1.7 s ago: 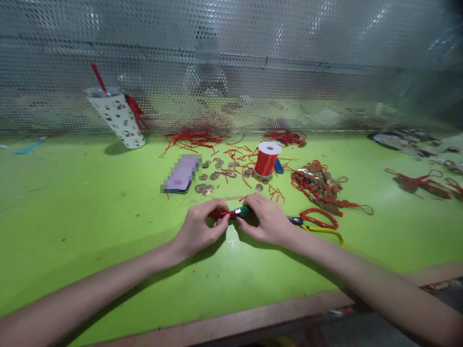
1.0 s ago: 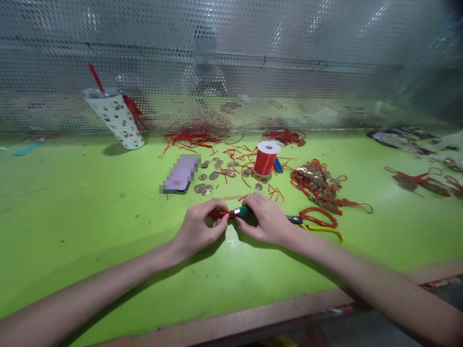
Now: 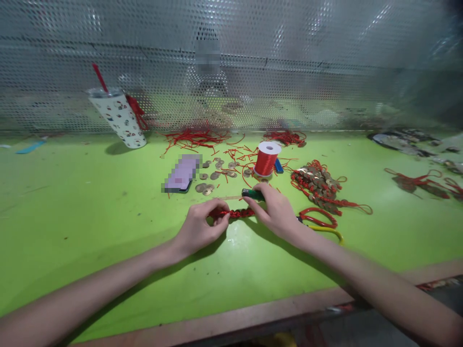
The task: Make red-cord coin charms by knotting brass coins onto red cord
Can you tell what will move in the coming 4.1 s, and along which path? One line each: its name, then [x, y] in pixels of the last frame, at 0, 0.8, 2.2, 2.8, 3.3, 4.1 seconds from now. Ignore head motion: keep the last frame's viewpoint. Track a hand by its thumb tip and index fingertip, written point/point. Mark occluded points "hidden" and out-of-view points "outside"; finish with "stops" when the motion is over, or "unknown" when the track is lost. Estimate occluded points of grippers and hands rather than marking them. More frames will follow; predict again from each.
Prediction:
green lighter: [254, 194] [277, 195] [282, 200] stops
right hand: [246, 198]/[251, 194] [270, 190]/[274, 188] [238, 210]/[232, 208] [233, 212]/[231, 211] [238, 207]/[238, 209] [238, 205]/[236, 209]

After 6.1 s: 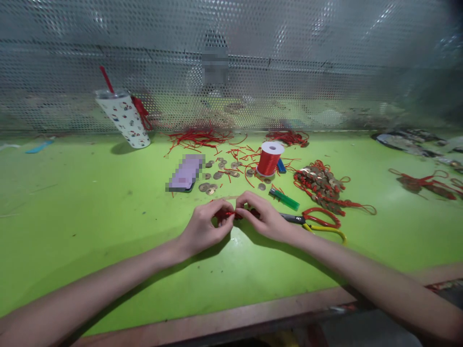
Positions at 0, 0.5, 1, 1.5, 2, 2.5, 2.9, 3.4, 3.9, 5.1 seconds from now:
red-cord brass coin charm: [239, 214] [238, 214] [239, 215] [240, 215] [237, 212] [236, 207] [233, 208] [242, 201] [237, 211] [236, 216]
left hand: [232, 216]/[235, 217] [232, 215]/[235, 215] [233, 216]/[236, 215] [233, 215]/[234, 213] [231, 210]/[232, 197] [231, 200]/[233, 200] [229, 192]/[227, 195] [227, 212]/[238, 217] [236, 242]/[246, 242] [234, 249]/[247, 246]
right hand: [238, 210]/[238, 213] [237, 210]/[238, 214] [237, 212]/[237, 218] [240, 205]/[241, 212] [236, 209]/[236, 218] [235, 209]/[233, 208] [231, 214]/[228, 215] [244, 198]/[235, 195] [236, 192]/[229, 194] [240, 216]/[229, 206]

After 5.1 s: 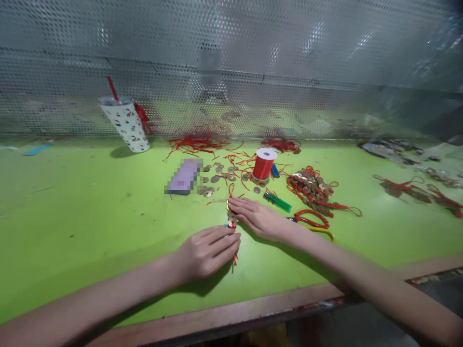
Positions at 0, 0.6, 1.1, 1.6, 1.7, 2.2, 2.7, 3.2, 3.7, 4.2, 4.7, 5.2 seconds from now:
red-cord brass coin charm: [231, 218] [230, 213] [230, 209] [230, 209] [230, 209] [230, 208] [231, 208] [234, 209] stops
left hand: [230, 248]/[242, 246] [233, 231]/[235, 230] [232, 222]/[229, 225] [230, 221]/[227, 222] [229, 221]/[228, 223] [224, 222]/[229, 223] [224, 223]/[232, 223] [229, 226]/[232, 225] [229, 226]/[233, 225] [230, 221]/[231, 218] [232, 215]/[228, 220] [232, 215]/[228, 221]
right hand: [236, 218]/[225, 208] [241, 218]/[228, 211] [230, 227]/[232, 223] [236, 218]/[236, 219] [236, 219]/[235, 219] [237, 224]/[230, 224] [238, 223]/[234, 227] [242, 219]/[239, 225] [243, 219]/[238, 224] [241, 219]/[239, 222] stops

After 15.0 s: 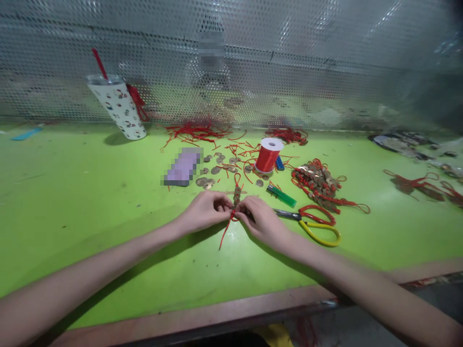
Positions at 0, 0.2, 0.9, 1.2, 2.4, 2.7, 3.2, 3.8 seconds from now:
right hand: [236, 212]/[239, 217] [236, 212]/[239, 217] [237, 213]/[241, 217] [237, 213]/[240, 216] [237, 210]/[233, 205] stops

